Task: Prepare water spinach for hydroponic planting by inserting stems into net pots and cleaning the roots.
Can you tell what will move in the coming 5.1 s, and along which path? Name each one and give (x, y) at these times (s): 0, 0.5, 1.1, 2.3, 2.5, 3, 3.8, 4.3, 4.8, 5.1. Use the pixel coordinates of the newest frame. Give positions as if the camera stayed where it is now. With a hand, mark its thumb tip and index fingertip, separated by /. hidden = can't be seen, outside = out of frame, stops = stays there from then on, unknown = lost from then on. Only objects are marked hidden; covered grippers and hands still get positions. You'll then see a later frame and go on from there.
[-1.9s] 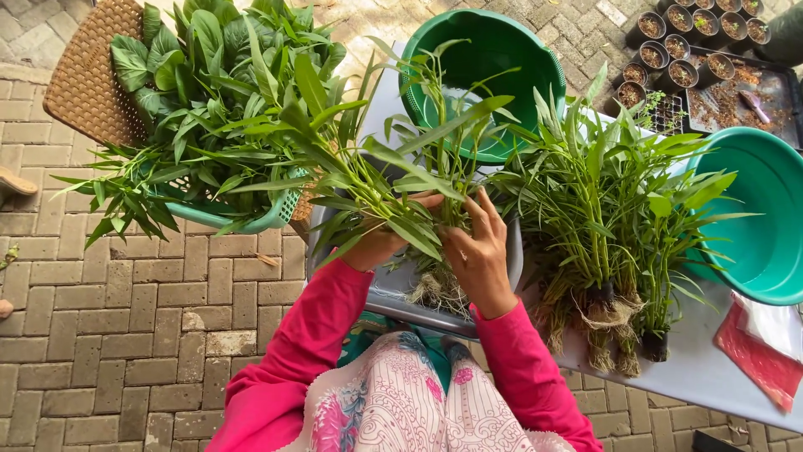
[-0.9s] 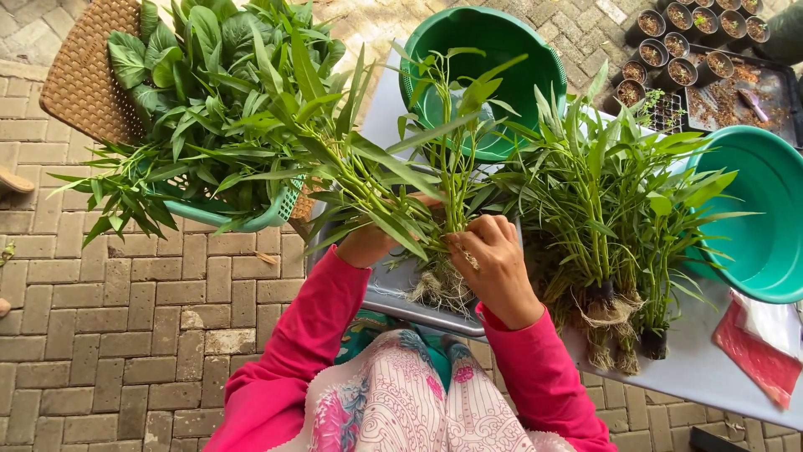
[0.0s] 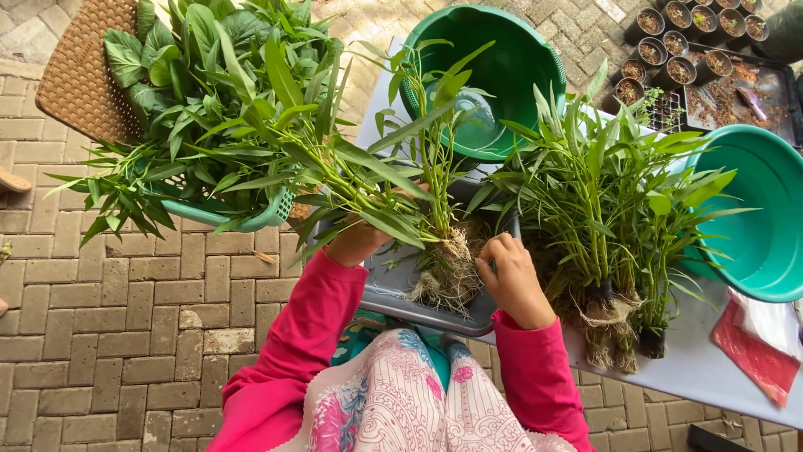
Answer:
water spinach bunch with trimmed roots: (389, 178) (412, 146) (360, 162) (357, 162) (367, 150) (392, 145) (383, 149) (392, 155) (394, 160) (397, 168)
left hand: (414, 216)/(426, 187) (423, 229)/(427, 176) (421, 196)/(433, 181) (415, 194)/(420, 177) (402, 202)/(419, 169) (418, 201)/(421, 194) (418, 195)/(408, 175) (426, 201)/(431, 187) (431, 204)/(429, 194) (434, 210)/(437, 201)
right hand: (479, 259)/(483, 252) (462, 243)/(456, 230) (457, 239)/(465, 225) (445, 244)/(447, 222) (465, 248)/(450, 237) (475, 238)/(473, 228) (495, 248)/(501, 252) (425, 238)/(443, 234) (444, 240)/(455, 239) (440, 241)/(452, 238)

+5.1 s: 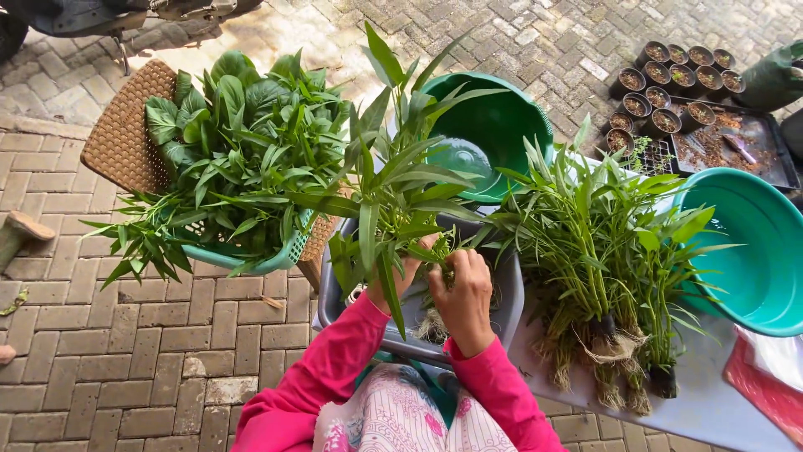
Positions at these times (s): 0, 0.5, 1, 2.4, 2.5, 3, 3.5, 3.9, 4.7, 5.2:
water spinach bunch with trimmed roots: (395, 201) (396, 195) (366, 182) (397, 191) (408, 184) (420, 193) (422, 190) (430, 191) (450, 185) (467, 197)
left hand: (431, 238)/(434, 230) (421, 234)/(421, 220) (404, 221)/(401, 214) (407, 229)/(410, 215) (389, 230)/(394, 208) (443, 290)/(459, 254) (440, 263)/(447, 245) (440, 271)/(449, 241) (454, 271)/(447, 221) (478, 281)/(467, 241)
right hand: (438, 267)/(449, 263) (459, 257)/(462, 261) (472, 279)/(476, 270) (439, 286)/(445, 260) (449, 283)/(448, 260) (457, 286)/(443, 268) (484, 262)/(482, 255) (454, 274)/(462, 267) (481, 263)/(475, 263) (458, 293)/(472, 264)

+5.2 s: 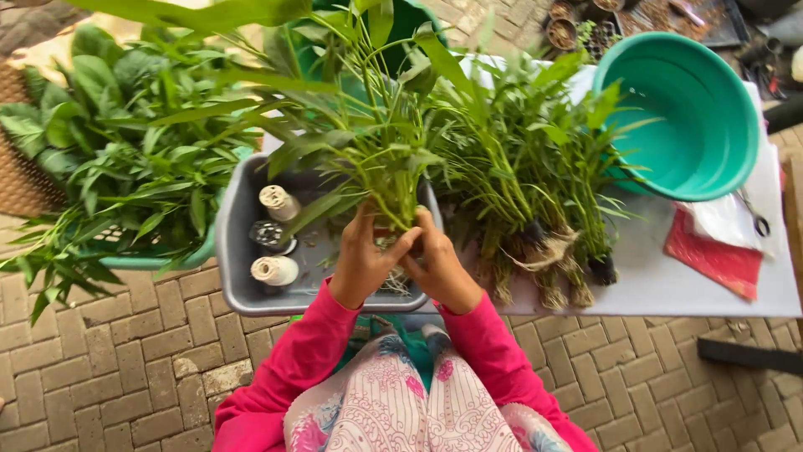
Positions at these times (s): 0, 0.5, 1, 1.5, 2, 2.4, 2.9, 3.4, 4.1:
water spinach bunch with trimmed roots: (383, 144) (465, 178) (524, 188) (537, 190) (534, 181) stops
water spinach bunch with long leaves: (508, 157) (535, 155) (788, 128) (764, 137) (361, 191) (277, 209) (278, 216) (273, 209) (265, 214)
black net pot: (532, 234) (544, 236) (720, 228) (699, 243) (475, 240) (414, 225) (421, 224) (410, 226) (403, 215)
left hand: (415, 232)/(393, 193) (481, 263)/(465, 239) (500, 267)/(494, 215) (516, 284)/(521, 231) (464, 259)/(471, 223) (404, 224)/(400, 209) (422, 241)/(409, 217) (409, 242)/(394, 218) (403, 235)/(395, 212)
right hand: (404, 248)/(413, 214) (526, 236)/(544, 213) (727, 226)/(740, 213) (711, 245)/(717, 229) (463, 263)/(471, 222) (440, 234)/(431, 221) (450, 226)/(437, 215) (454, 221)/(430, 214) (444, 222)/(427, 216)

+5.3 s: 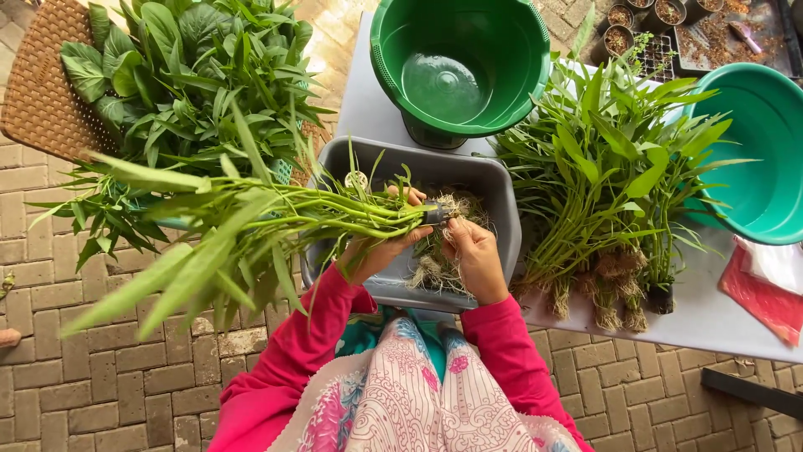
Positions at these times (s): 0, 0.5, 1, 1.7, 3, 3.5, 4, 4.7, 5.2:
water spinach bunch with long leaves: (295, 211) (296, 211) (281, 207) (271, 181) (207, 184) (230, 180) (302, 182) (328, 193) (325, 205)
black net pot: (433, 215) (435, 211) (422, 206) (411, 222) hidden hidden hidden hidden hidden
left hand: (430, 231)/(421, 209) (432, 227)/(420, 206) (417, 223)/(404, 199) (396, 215)/(391, 201) (341, 198)/(335, 187) (372, 212)/(371, 188) (428, 227)/(437, 199) (444, 250)/(453, 219) (446, 239)/(444, 222)
right hand: (454, 222)/(449, 237) (459, 220)/(449, 224) (478, 219)/(470, 227) (415, 241)/(420, 207) (406, 207)/(395, 182) (405, 203)/(396, 194) (457, 220)/(452, 213) (483, 216)/(460, 224) (463, 222)/(452, 228)

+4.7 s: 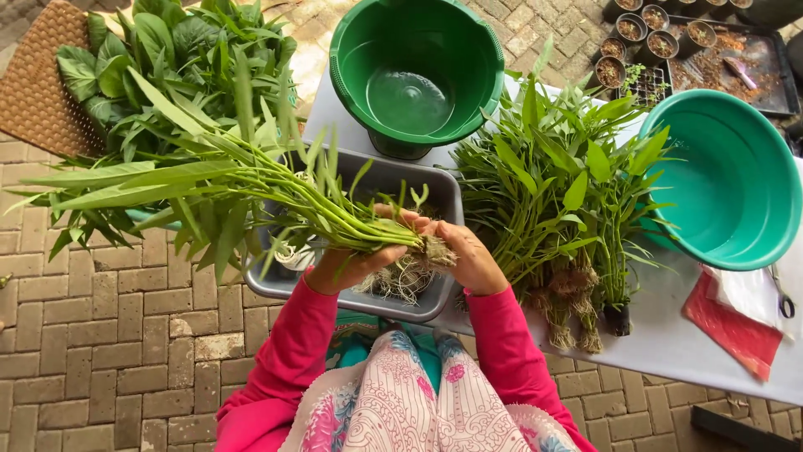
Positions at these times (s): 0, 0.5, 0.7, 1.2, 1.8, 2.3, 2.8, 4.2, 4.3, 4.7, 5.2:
water spinach bunch with long leaves: (289, 195) (284, 206) (283, 220) (267, 234) (264, 223) (252, 216) (268, 217) (251, 216) (249, 215) (254, 196) (248, 190)
left hand: (402, 257)/(411, 226) (398, 245)/(398, 228) (392, 237)/(390, 226) (374, 220)/(368, 211) (381, 218)/(377, 210) (371, 215)/(366, 207) (388, 223)/(385, 213) (380, 220)/(376, 209) (379, 221)/(378, 212) (372, 222)/(374, 215) (370, 214)/(371, 205)
right hand: (444, 225)/(422, 233) (427, 230)/(416, 236) (435, 221)/(435, 240) (418, 235)/(418, 224) (433, 222)/(426, 219) (417, 231)/(410, 224) (428, 228)/(419, 226) (411, 241)/(415, 241) (411, 242)/(414, 243) (412, 248)/(413, 248) (416, 239)/(412, 240)

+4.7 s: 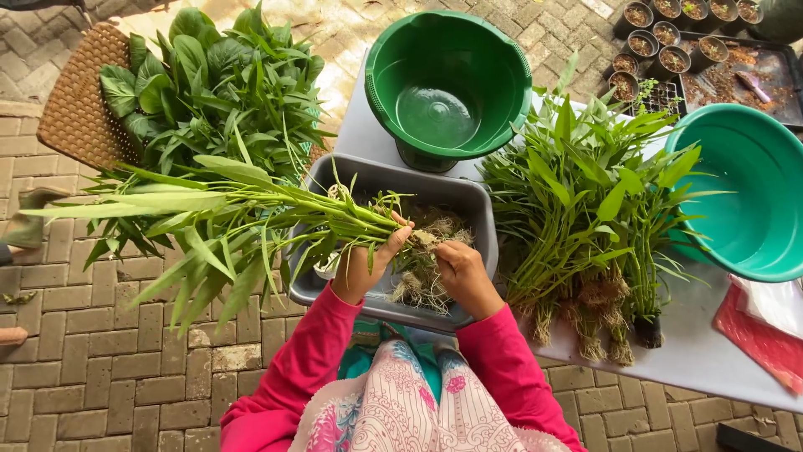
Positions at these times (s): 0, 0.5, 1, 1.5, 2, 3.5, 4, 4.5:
water spinach bunch with long leaves: (289, 207) (284, 202) (283, 193) (305, 174) (310, 178) (373, 171) (390, 158) (385, 164)
left hand: (403, 232)/(404, 225) (402, 223)/(403, 215) (388, 225)/(386, 215) (402, 252)/(411, 215) (412, 259)/(427, 236) (427, 261)/(427, 239) (431, 270)/(428, 249) (429, 264)/(425, 232)
right hand: (438, 256)/(439, 257) (442, 248)/(438, 249) (446, 258)/(442, 248) (421, 248)/(412, 240) (435, 239)/(431, 235) (439, 249)/(439, 243) (427, 249)/(433, 244) (449, 255)/(447, 253)

